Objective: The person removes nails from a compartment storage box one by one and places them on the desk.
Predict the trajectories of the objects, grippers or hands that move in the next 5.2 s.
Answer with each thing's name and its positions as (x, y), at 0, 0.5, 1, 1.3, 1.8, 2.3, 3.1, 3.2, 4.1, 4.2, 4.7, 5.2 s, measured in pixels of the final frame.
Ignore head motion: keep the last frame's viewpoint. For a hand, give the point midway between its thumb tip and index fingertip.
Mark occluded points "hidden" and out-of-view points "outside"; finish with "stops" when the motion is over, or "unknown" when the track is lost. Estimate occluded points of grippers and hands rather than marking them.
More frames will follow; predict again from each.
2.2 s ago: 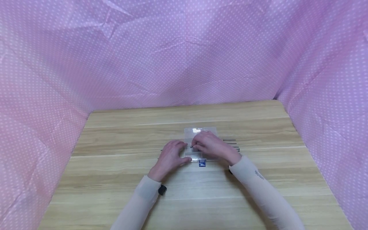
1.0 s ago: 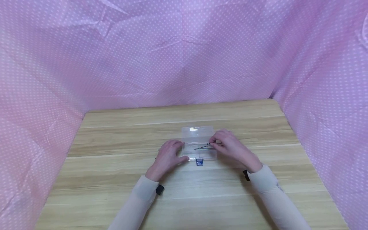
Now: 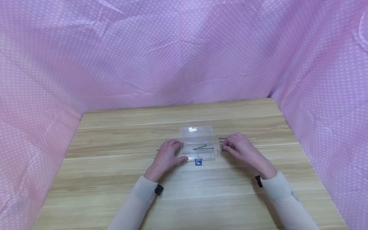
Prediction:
left hand: (184, 153) (183, 152) (184, 152) (183, 152) (184, 152) (184, 152) (184, 152) (184, 152) (185, 150) (187, 149) (196, 148) (197, 149)
right hand: (223, 148) (227, 153) (226, 154) (225, 153) (225, 153) (220, 147) (207, 148) (206, 148) (211, 150) stops

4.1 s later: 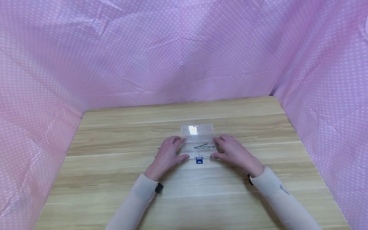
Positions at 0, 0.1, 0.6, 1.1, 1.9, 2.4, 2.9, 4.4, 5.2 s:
long dark nail: (201, 146) (201, 146) (201, 146) (201, 145) (201, 148) (201, 150) (200, 148) (178, 139) (164, 150)
left hand: (186, 149) (188, 148) (197, 147) (198, 148) (198, 149) (202, 151) (201, 150) (180, 142) (166, 152)

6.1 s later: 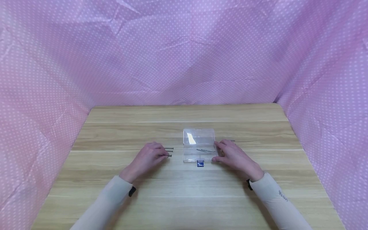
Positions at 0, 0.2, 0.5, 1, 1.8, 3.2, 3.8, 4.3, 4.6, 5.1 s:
left hand: (166, 159) (167, 160) (167, 161) (167, 161) (186, 152) (208, 150) (209, 151) (205, 152) (202, 153) (202, 153)

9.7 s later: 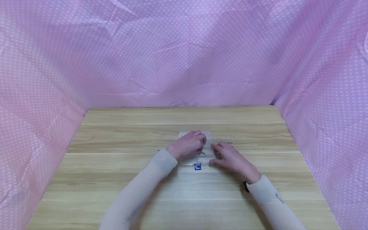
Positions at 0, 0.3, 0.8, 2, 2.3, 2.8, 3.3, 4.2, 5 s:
long dark nail: (200, 153) (200, 153) (200, 153) (200, 150) (200, 148) (202, 146) (200, 145) (183, 148) (171, 155)
left hand: (199, 151) (199, 150) (198, 150) (199, 152) (201, 150) (202, 148) (201, 148) (184, 151) (170, 158)

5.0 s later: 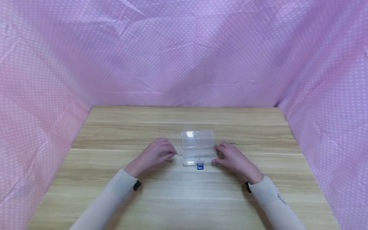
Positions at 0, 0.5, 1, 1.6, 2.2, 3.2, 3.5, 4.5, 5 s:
long dark nail: (174, 153) (167, 155) (163, 159) (164, 162) (163, 164) hidden hidden hidden hidden
left hand: (173, 156) (166, 159) (162, 162) (163, 165) (162, 166) (172, 158) (183, 152) (200, 150) (201, 151)

